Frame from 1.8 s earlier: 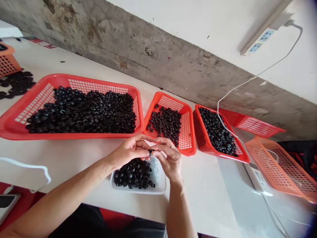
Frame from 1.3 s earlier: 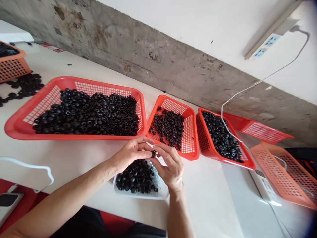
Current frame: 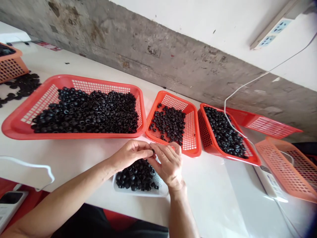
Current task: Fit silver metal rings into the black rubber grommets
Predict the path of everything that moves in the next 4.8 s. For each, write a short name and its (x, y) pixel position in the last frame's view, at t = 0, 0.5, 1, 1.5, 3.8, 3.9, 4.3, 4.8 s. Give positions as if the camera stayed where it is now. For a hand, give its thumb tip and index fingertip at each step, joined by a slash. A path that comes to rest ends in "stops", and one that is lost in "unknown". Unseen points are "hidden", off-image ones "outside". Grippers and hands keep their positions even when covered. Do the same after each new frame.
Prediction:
left hand: (155, 152)/(157, 155) (155, 150)/(157, 151) (155, 152)/(155, 157) (157, 153)/(153, 161) unknown
right hand: (147, 154)/(149, 144) (156, 150)/(150, 144) (146, 154)/(148, 142) (147, 154)/(149, 143) (144, 154)/(148, 141) (143, 153)/(148, 141) (144, 154)/(148, 143) (147, 157)/(148, 143)

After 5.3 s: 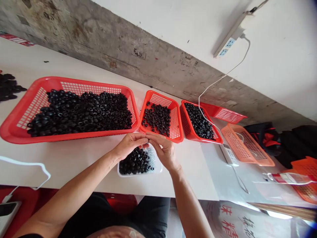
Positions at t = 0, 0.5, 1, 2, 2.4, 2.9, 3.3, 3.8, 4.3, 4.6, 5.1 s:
black rubber grommet: (148, 141) (148, 139) (147, 138) (149, 145) (150, 144) (151, 143) (154, 139) (157, 134) hidden hidden hidden
left hand: (150, 139)/(150, 144) (149, 137)/(151, 138) (147, 135)/(151, 138) (150, 144)/(151, 145) (152, 144)/(151, 146) (152, 144)/(152, 147) (153, 144)/(152, 149) (145, 135)/(146, 136) (142, 132)/(144, 133) stops
right hand: (151, 140)/(145, 136) (143, 139)/(144, 133) (144, 140)/(145, 132) (145, 148)/(145, 138) (143, 146)/(145, 137) (146, 146)/(146, 137) (146, 148)/(144, 141) (154, 135)/(156, 125) (173, 142)/(169, 143) (160, 147)/(157, 147) (140, 146)/(145, 150)

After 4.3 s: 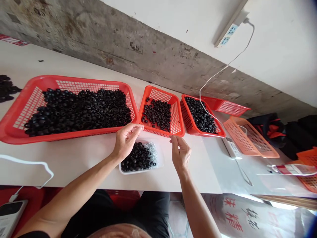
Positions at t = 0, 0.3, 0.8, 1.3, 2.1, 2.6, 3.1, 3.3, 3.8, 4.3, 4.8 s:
black rubber grommet: hidden hidden hidden hidden (146, 139) (148, 141) (150, 145) (150, 144) (146, 152) (147, 157) (138, 156)
small silver metal ring: hidden hidden hidden hidden hidden hidden (153, 147) (155, 145) (148, 152) (148, 157) hidden
left hand: (141, 128)/(143, 129) (141, 128)/(143, 128) (141, 129)/(144, 129) (144, 131)/(145, 131) (150, 141)/(149, 140) (153, 143)/(152, 141) (153, 146)/(153, 146) (152, 145)/(150, 146) (150, 153)/(149, 156) (150, 157)/(145, 156) (142, 155)/(136, 157)
right hand: (173, 137)/(169, 139) (160, 143)/(157, 142) (140, 143)/(145, 147) (142, 146)/(140, 147) (155, 149)/(150, 147) (152, 148)/(153, 151) (153, 146)/(152, 150) (156, 145)/(153, 144) (152, 154)/(147, 154) (153, 156)/(149, 158) (143, 165)/(135, 157)

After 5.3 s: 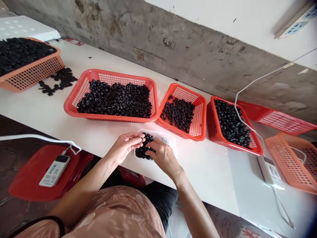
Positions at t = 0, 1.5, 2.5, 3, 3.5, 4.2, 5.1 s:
black rubber grommet: (143, 139) (152, 152) (156, 152) (155, 153) (155, 150) (157, 144) (156, 150)
left hand: (143, 139)/(144, 136) (154, 154)/(152, 159) (157, 154)/(156, 157) (157, 152)/(157, 156) (155, 151)/(157, 142) (158, 147)/(156, 139) (157, 150)/(160, 150)
right hand: (149, 149)/(146, 147) (155, 154)/(152, 150) (159, 153)/(154, 151) (161, 153)/(155, 151) (160, 150)/(158, 152) (158, 149)/(158, 141) (159, 152)/(153, 145)

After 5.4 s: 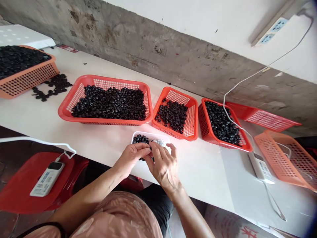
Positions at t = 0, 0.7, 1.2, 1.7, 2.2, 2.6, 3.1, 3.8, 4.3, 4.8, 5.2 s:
black rubber grommet: (150, 149) (152, 151) (152, 150) (151, 150) (152, 151) (152, 153) (154, 151) (157, 159) (155, 158) (155, 157) (155, 153)
left hand: (153, 149)/(154, 151) (153, 151)/(155, 152) (151, 150)/(154, 153) (152, 150)/(154, 153) (152, 151)/(156, 153) (154, 153)/(157, 155) (154, 148)/(153, 156) (159, 157)/(160, 163) (154, 158)/(156, 161) (155, 158)/(157, 160) (156, 153)/(157, 155)
right hand: (147, 152)/(149, 143) (147, 154)/(148, 148) (151, 153)/(147, 145) (153, 153)/(148, 146) (147, 153)/(150, 147) (148, 155)/(148, 149) (150, 153)/(152, 143) (151, 162)/(152, 150) (157, 160)/(151, 155) (158, 157)/(153, 155) (150, 157)/(152, 146)

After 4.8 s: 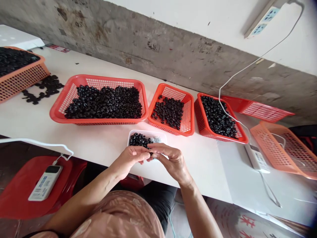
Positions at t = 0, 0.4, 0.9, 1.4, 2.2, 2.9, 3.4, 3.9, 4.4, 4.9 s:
left hand: (151, 155)/(153, 157) (151, 151)/(153, 152) (150, 153)/(153, 153) (152, 154)/(153, 156) (156, 152)/(158, 156) (153, 152)/(155, 153) (138, 140)/(139, 138) (137, 141)/(139, 137) (144, 142)/(144, 139) (146, 144)/(146, 142)
right hand: (154, 154)/(149, 152) (146, 154)/(147, 143) (147, 154)/(145, 144) (147, 155)/(145, 146) (149, 155)/(148, 145) (149, 155)/(149, 143) (176, 112)/(180, 105) (146, 150)/(142, 148) (146, 145)/(143, 141) (161, 145)/(160, 149)

